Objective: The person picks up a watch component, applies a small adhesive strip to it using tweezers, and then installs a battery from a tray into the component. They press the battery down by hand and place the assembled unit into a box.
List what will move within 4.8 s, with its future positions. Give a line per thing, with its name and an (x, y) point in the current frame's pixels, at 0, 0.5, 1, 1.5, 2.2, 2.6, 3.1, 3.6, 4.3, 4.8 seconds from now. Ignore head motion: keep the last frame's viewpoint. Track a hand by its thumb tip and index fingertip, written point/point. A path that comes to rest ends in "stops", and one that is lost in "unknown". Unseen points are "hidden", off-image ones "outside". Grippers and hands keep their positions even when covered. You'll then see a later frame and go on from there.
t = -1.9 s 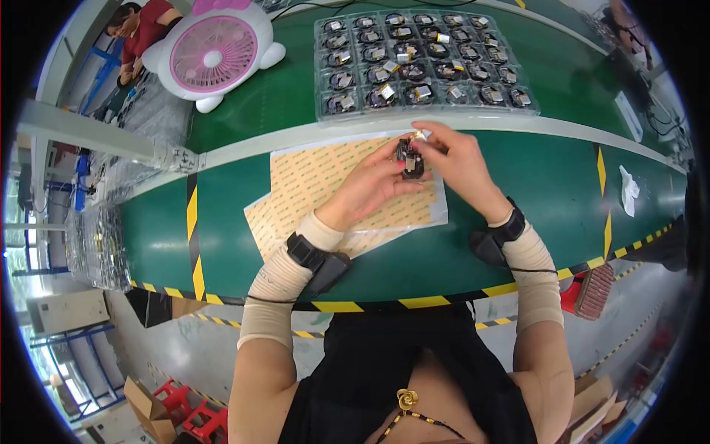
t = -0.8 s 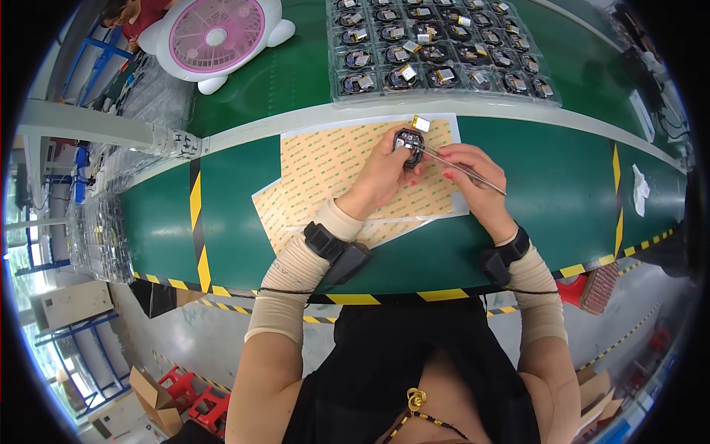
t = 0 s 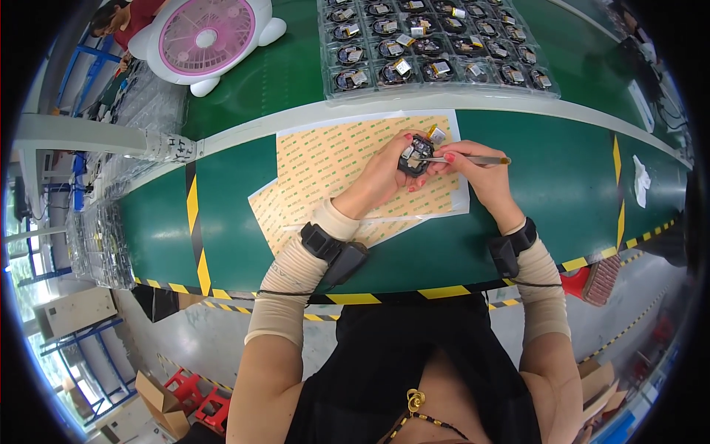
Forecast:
black smartwatch case with battery: (416, 155) (402, 156) (403, 145) (398, 150) (399, 153) (393, 156) (402, 141) (417, 171) (400, 146) (398, 149)
metal tweezers: (468, 160) (501, 126) (637, 143) (641, 191) (556, 100) (548, 116) (530, 150) (488, 160) (430, 179) hidden
small adhesive backing piece: (413, 162) (462, 117) (616, 106) (634, 154) (563, 110) (525, 95) (489, 129) (435, 151) hidden hidden
left hand: (404, 135)/(427, 140) (390, 132)/(414, 145) (393, 120)/(414, 131) (391, 124)/(409, 137) (392, 127)/(410, 141) (386, 130)/(406, 144) (394, 119)/(418, 130) (424, 157)/(437, 152) (389, 115)/(414, 124) (381, 115)/(415, 124)
right hand: (448, 157)/(441, 151) (503, 120)/(494, 112) (645, 137)/(638, 117) (649, 188)/(647, 172) (557, 90)/(553, 86) (557, 112)/(553, 103) (534, 140)/(526, 121) (482, 146)/(471, 127) (438, 183)/(431, 171) (437, 183)/(432, 178)

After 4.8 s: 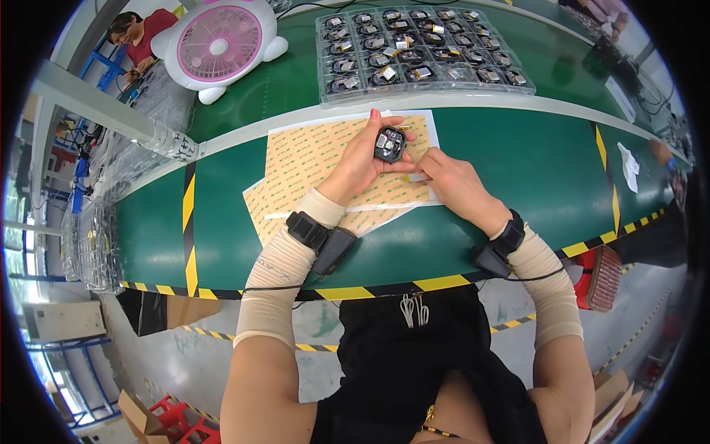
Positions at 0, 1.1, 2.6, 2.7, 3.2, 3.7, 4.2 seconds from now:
black smartwatch case with battery: (389, 144) (382, 152) (389, 150) (389, 151) (393, 147) (390, 151) (405, 146)
metal tweezers: hidden hidden hidden hidden (489, 112) (500, 115) (524, 122)
left hand: (372, 112)/(404, 122) (370, 122)/(393, 132) (384, 125)/(398, 133) (385, 127)/(398, 132) (387, 123)/(403, 125) (382, 126)/(401, 130) (398, 134)/(411, 128)
right hand: (428, 177)/(423, 172) (430, 181)/(433, 176) (444, 168)/(444, 162) (445, 166)/(446, 162) (493, 115)/(490, 110) (494, 118)/(496, 115) (517, 98)/(501, 105)

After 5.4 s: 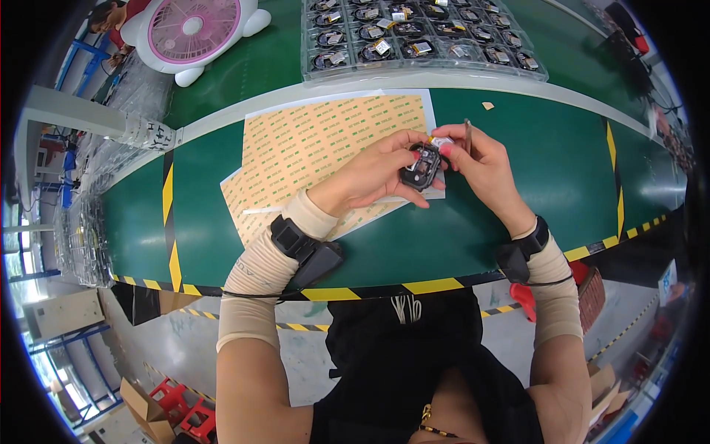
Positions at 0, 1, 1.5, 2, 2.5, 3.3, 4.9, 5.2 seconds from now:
black smartwatch case with battery: (420, 166) (418, 153) (414, 150) (421, 145) (428, 158) (418, 155) (405, 128) (406, 138)
metal tweezers: (468, 138) (445, 176) (419, 185) (441, 154) (459, 143) hidden (458, 151) (457, 155)
left hand: (415, 150)/(432, 143) (414, 142)/(420, 131) (408, 144)/(412, 130) (415, 152)/(419, 129) (422, 166)/(424, 149) (407, 166)/(421, 146) (412, 133)/(417, 125) (413, 143)/(417, 135)
right hand: (449, 147)/(438, 130) (442, 154)/(440, 140) (428, 164)/(429, 153) (433, 153)/(434, 141) (436, 158)/(440, 167) (416, 163)/(430, 159) (441, 151)/(436, 136) unknown

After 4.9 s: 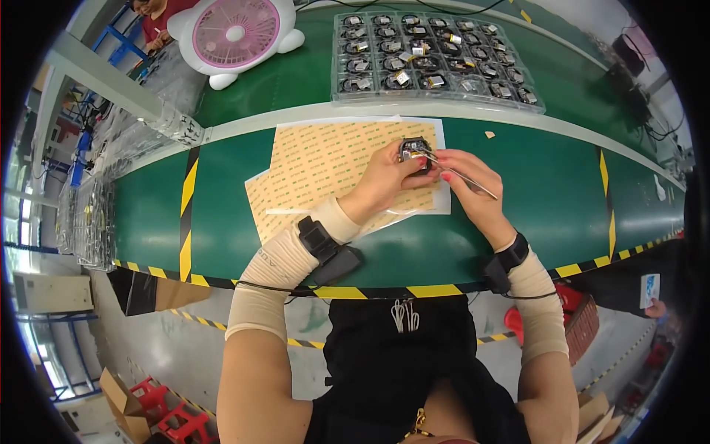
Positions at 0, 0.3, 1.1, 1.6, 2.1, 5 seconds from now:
metal tweezers: (460, 175) (460, 179) (458, 187) (458, 175) (455, 190) (562, 128)
shallow cardboard box: hidden hidden hidden (624, 135) (624, 135) (587, 125)
left hand: (422, 160)/(427, 153) (422, 168)/(426, 161) (425, 172)/(431, 165) (425, 172)/(432, 165) (423, 172)/(429, 166) (417, 173)/(423, 168)

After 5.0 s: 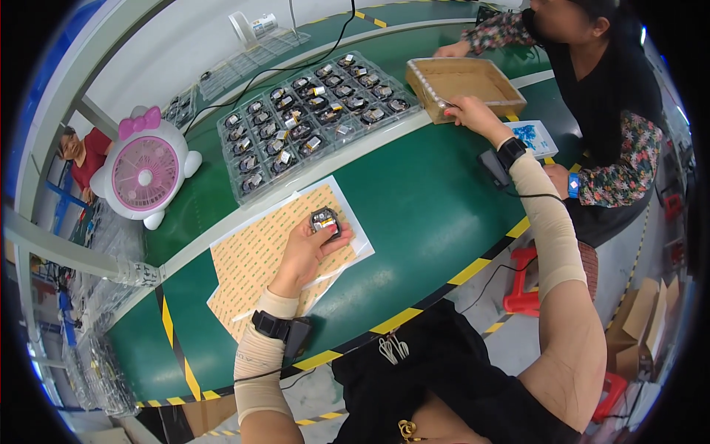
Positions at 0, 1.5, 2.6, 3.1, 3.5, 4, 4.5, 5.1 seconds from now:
black smartwatch case with battery: (324, 223) (339, 219) (331, 220) (337, 209) (346, 215) stops
metal tweezers: (448, 104) (407, 72) hidden hidden (357, 194) (408, 175) (377, 211) (402, 231)
shallow cardboard box: (466, 87) (486, 92) (457, 95) (443, 107) stops
left hand: (332, 226)/(336, 218) (345, 226)/(349, 218) (337, 226)/(342, 218) (343, 212)/(346, 202) (355, 222)/(360, 207) stops
right hand: (449, 110)/(449, 109) (393, 77)/(402, 77) (477, 123)/(471, 113) (398, 157)/(385, 144) (349, 210)/(344, 205) (390, 166)/(377, 167) (369, 213)/(358, 207) (375, 218)/(362, 212)

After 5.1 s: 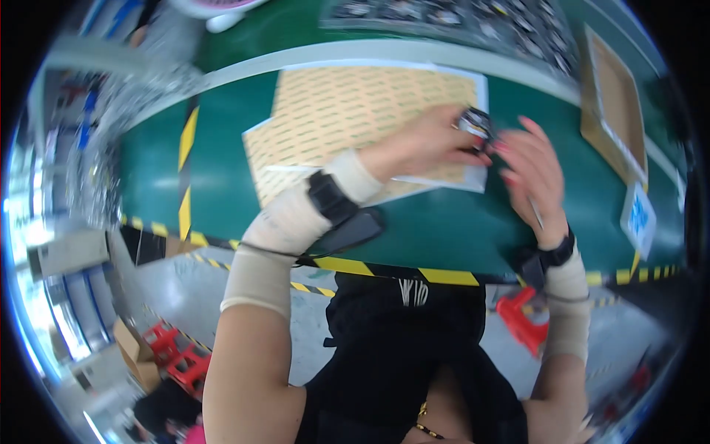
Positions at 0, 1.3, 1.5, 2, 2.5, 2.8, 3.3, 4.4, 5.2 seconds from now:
black smartwatch case with battery: (475, 129) (220, 134) (297, 144) (465, 118) (467, 129) (466, 129) (466, 130) (472, 146) (484, 30)
metal tweezers: (529, 200) hidden hidden (548, 154) (513, 158) (480, 140) (479, 142) hidden hidden
tan adhesive sheet with white border: (377, 122) (374, 89) (394, 92) (503, 137) stops
left hand: (480, 136)/(487, 130) (204, 154)/(219, 138) (275, 152)/(293, 138) (479, 132)/(486, 122) (480, 143)/(491, 129) (478, 140)/(488, 128) (480, 143)/(487, 130) (478, 163)/(492, 114) (479, 163)/(489, 135)
right hand: (510, 160)/(506, 145) (277, 170)/(275, 144) (390, 148)/(388, 129) (545, 149)/(534, 135) (507, 159)/(501, 140) (493, 176)/(490, 160) (490, 181)/(488, 165) (507, 157)/(504, 121) (506, 18)/(505, 12)

